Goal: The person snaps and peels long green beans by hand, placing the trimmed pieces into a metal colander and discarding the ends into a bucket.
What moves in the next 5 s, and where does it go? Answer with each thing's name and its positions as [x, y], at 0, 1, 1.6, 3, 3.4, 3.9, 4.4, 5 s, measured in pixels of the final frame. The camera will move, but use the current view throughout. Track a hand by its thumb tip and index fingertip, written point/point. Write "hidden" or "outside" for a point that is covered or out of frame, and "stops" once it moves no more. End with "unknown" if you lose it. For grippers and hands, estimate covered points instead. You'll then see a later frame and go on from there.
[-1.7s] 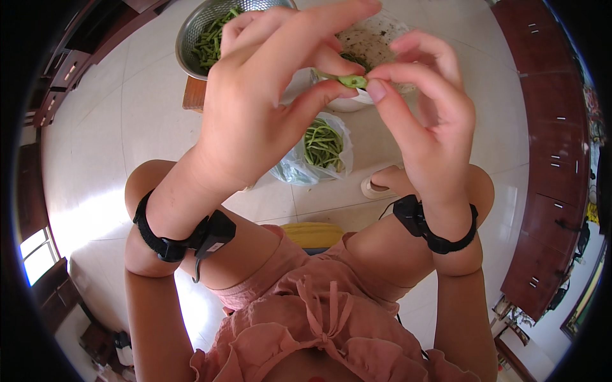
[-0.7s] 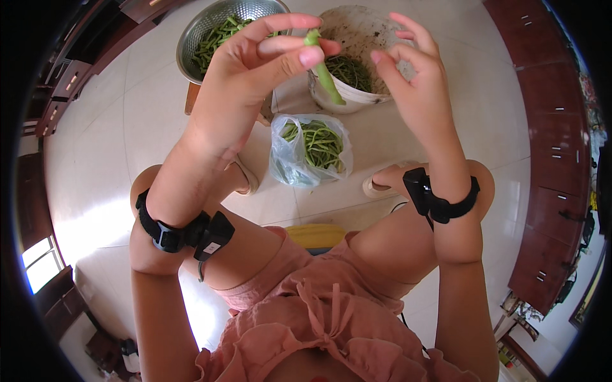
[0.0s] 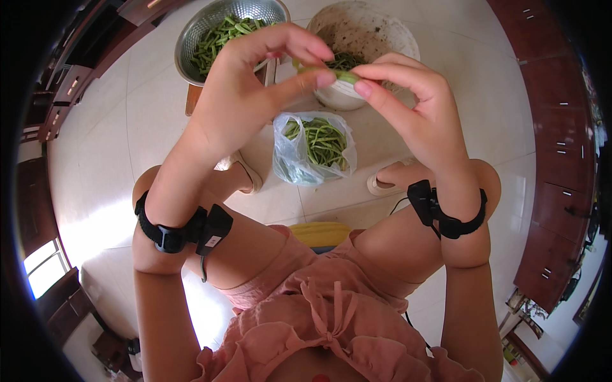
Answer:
green bean: [339, 75] [392, 105] [358, 76] [345, 89] [283, 50] hidden hidden hidden
left hand: [324, 80]/[327, 59] [245, 66]/[253, 28] [317, 82]/[324, 63] [294, 84]/[305, 46] [267, 62]/[269, 35] [215, 109]/[212, 87] [241, 99]/[230, 88] [212, 78]/[203, 74]
right hand: [359, 89]/[356, 82] [385, 101]/[371, 77] [373, 97]/[369, 77] [363, 82]/[337, 111] [351, 80]/[330, 90] [346, 122]/[342, 109] [251, 28]/[258, 26] [238, 32]/[243, 29]

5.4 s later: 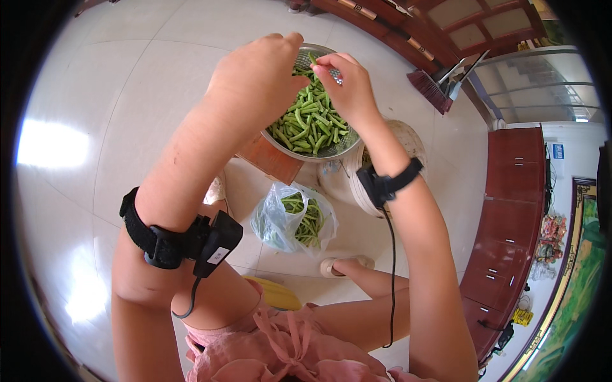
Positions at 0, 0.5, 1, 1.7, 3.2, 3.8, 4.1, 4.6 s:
short green bean piece: [313, 60] [371, 107] [371, 106] [381, 113] hidden hidden hidden hidden
left hand: [299, 78]/[295, 53] [353, 106]/[341, 103] [357, 105]/[346, 104] [371, 130]/[369, 119] [275, 100]/[295, 71] [291, 219]/[313, 204] [280, 221]/[304, 218] [261, 241]/[259, 237]
right hand: [317, 71]/[318, 66] [370, 114]/[371, 102] [373, 118]/[379, 109] [396, 118]/[390, 110] [381, 178]/[387, 179] [314, 238]/[318, 222] [318, 262]/[315, 255] [299, 226]/[298, 225]

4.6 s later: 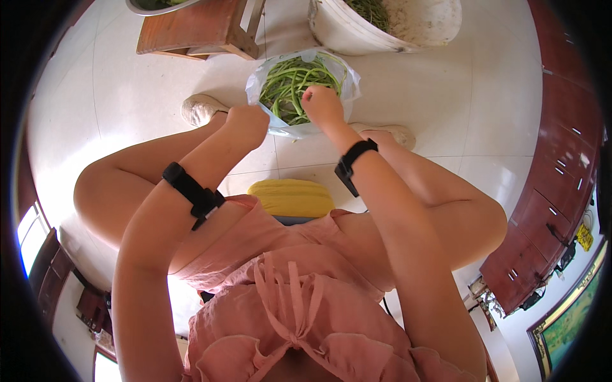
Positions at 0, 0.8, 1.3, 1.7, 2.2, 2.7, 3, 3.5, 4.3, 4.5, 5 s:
long green bean: hidden hidden [280, 105] [311, 75] [369, 163] [439, 167] [461, 144] [446, 222] [457, 113] [475, 121] [439, 89]
plastic bag of green beans: [301, 92] [300, 92] [301, 94] [300, 96] [309, 101] stops
left hand: [255, 135]/[253, 130] [257, 126]/[249, 128] [262, 129]/[255, 127] [265, 115]/[258, 110] [363, 74]/[463, 36] [384, 100]/[452, 79] [370, 122]/[403, 104] [334, 228]/[352, 215] [424, 126]/[468, 94] [414, 96]/[431, 58] [353, 78]/[375, 50]
right hand: [304, 101]/[304, 101] [283, 107]/[291, 107] [277, 105]/[285, 106] [332, 63]/[331, 67] [402, 153]/[409, 135] [453, 145]/[427, 116] [422, 145]/[428, 121] [391, 227]/[379, 212] [452, 133]/[462, 24] [455, 143]/[466, 36] [426, 108]/[420, 75]

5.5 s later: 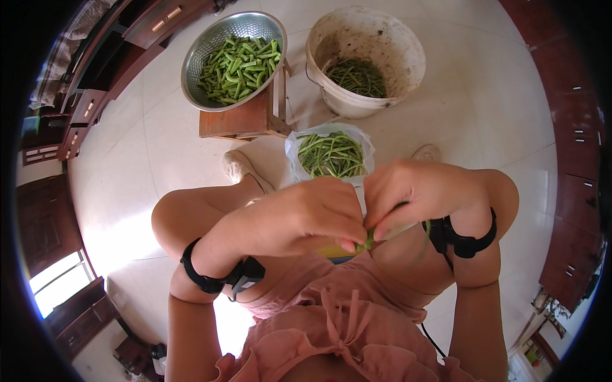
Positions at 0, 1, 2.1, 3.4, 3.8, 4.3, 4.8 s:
long green bean: [392, 232] [356, 116] [380, 207] [385, 104] [366, 91] [356, 106] [350, 104]
left hand: [351, 253]/[358, 242] [323, 133]/[326, 92] [337, 217]/[340, 204] [273, 109]/[277, 70] [312, 151]/[333, 104] [293, 161]/[310, 105] [299, 145]/[297, 104]
right hand: [377, 239]/[367, 229] [369, 128]/[347, 85] [363, 211]/[358, 198] [423, 71]/[408, 81] [434, 62]/[423, 69] [437, 60]/[425, 66] [446, 67]/[422, 69]

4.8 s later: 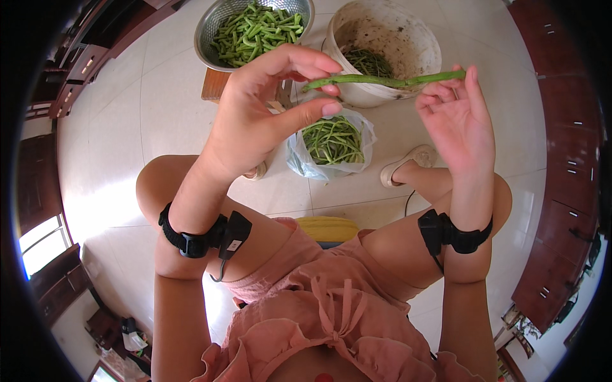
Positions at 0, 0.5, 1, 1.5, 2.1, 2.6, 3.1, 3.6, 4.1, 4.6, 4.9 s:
long green bean: [384, 81] [414, 92] [396, 94] [408, 159] [458, 133] [489, 115] [486, 16] hidden hidden hidden hidden
left hand: [328, 110]/[338, 67] [346, 116]/[355, 75] [367, 99]/[376, 82] [379, 179]/[393, 170] [376, 197]/[396, 193] [386, 66]/[405, 34] [341, 134]/[329, 136] [295, 135]/[296, 125] [258, 174]/[262, 162] [270, 155]/[275, 123] [268, 143]/[274, 114]
right hand: [475, 70]/[452, 67] [470, 83]/[449, 83] [422, 97]/[404, 90] [404, 158]/[396, 155] [381, 153]/[377, 166] [499, 120]/[485, 106] [484, 29]/[492, 20] [374, 87]/[384, 71] [349, 149]/[351, 143] [317, 159]/[324, 163] [326, 148]/[331, 151]

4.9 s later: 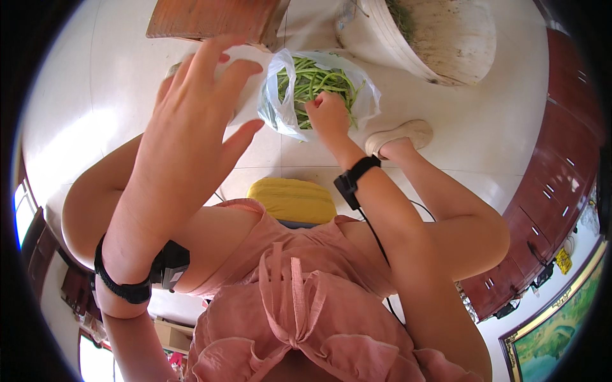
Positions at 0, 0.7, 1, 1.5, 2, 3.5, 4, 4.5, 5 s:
long green bean: [312, 101] [427, 138] [491, 204] [518, 252] [527, 249] [510, 180] [516, 177] [485, 191] [450, 262]
left hand: [239, 120]/[256, 74] [346, 103]/[372, 61] [458, 224]/[511, 198] [481, 258]/[501, 248] [488, 250]/[512, 237] [563, 153]/[561, 118] [539, 144]/[543, 123] [469, 153]/[489, 170] [453, 188]/[511, 212]
right hand: [312, 102]/[318, 107] [473, 161]/[472, 167] [535, 233]/[523, 234] [504, 303]/[541, 280] [531, 259]/[556, 255] [508, 188]/[527, 119] [507, 179]/[505, 145] [484, 167]/[485, 147] [509, 218]/[480, 186]

